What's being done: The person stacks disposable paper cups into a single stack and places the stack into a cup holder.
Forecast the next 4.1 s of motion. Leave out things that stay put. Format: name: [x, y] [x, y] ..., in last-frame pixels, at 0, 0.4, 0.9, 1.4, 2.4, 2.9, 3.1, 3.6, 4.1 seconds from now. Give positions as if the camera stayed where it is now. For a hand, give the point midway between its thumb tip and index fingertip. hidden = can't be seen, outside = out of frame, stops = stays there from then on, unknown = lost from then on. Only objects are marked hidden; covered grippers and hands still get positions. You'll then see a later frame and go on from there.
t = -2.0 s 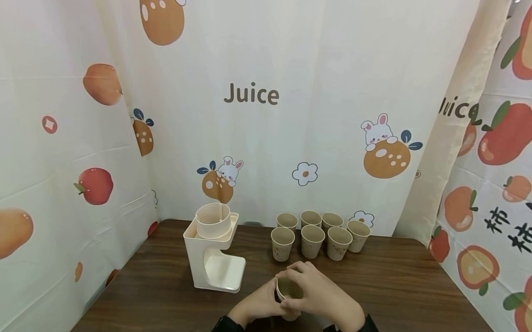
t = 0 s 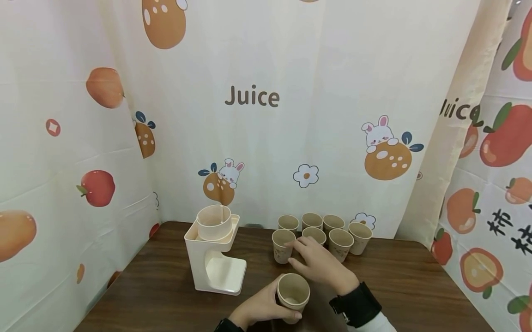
brown paper cup: [283, 245] [283, 245] [283, 245] [279, 248] [282, 253] [285, 257] [286, 259] [289, 261] [294, 257]
right hand: [289, 256] [283, 245] [276, 240] [273, 241] [275, 248] [279, 258] [280, 259] [283, 261] [287, 254]

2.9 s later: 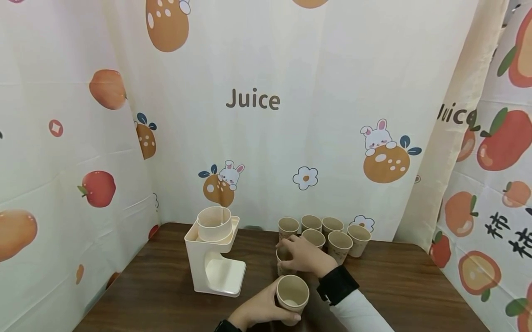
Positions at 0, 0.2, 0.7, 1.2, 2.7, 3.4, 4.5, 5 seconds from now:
brown paper cup: [284, 258] [286, 260] [289, 262] [293, 258] [299, 268] [296, 280] [291, 290] [290, 291]
right hand: [278, 259] [280, 260] [283, 262] [286, 255] [292, 265] [286, 277] [280, 292] [278, 294]

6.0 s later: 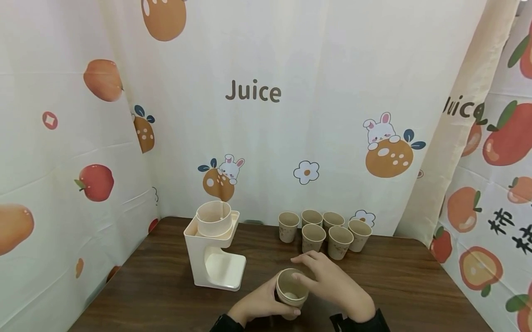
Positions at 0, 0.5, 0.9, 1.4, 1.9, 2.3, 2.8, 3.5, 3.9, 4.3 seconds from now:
brown paper cup: [313, 239] [313, 239] [313, 239] [313, 239] [313, 239] [310, 241] [309, 242] [309, 252] [310, 260] [311, 263]
right hand: [291, 272] [299, 262] [302, 253] [304, 236] [303, 233] [302, 233] [304, 235] [301, 247] [302, 255] [302, 260]

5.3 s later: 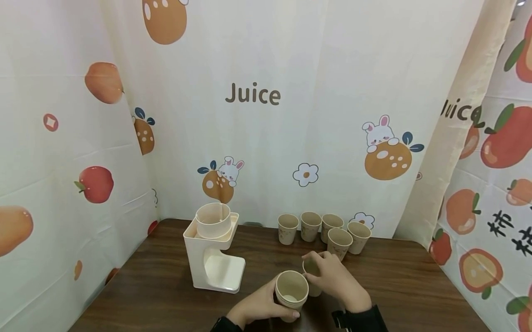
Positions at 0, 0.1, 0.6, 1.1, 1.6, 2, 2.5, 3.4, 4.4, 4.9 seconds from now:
brown paper cup: [313, 275] [313, 275] [314, 276] [313, 264] [315, 258] [313, 261] [302, 271] [292, 285] [289, 289] [289, 289]
right hand: [305, 272] [304, 273] [304, 274] [303, 260] [305, 257] [302, 262] [291, 271] [280, 282] [277, 291] [280, 285]

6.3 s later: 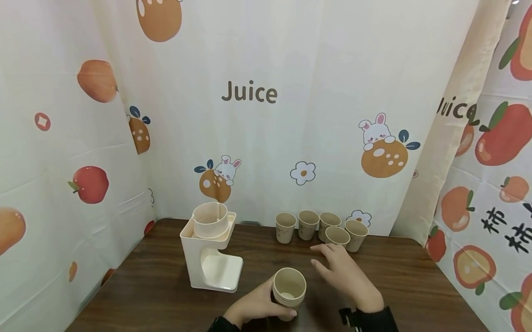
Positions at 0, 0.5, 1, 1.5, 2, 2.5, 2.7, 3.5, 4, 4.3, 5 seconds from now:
brown paper cup: [337, 238] [337, 238] [337, 238] [332, 243] [332, 245] [332, 248] [332, 250] [326, 263] [321, 267] stops
right hand: [312, 257] [327, 242] [328, 235] [326, 235] [327, 236] [327, 240] [325, 243] [318, 255] [311, 258] [310, 259] [309, 255]

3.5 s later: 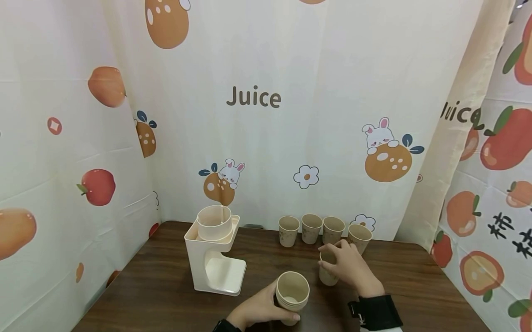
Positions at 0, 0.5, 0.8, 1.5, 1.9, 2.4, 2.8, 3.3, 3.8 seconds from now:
brown paper cup: [329, 266] [324, 269] [322, 270] [321, 266] [321, 262] [318, 260] [315, 261] [304, 268] [296, 275]
right hand: [321, 259] [315, 262] [313, 263] [312, 259] [312, 255] [310, 257] [306, 261] [294, 269] [284, 275]

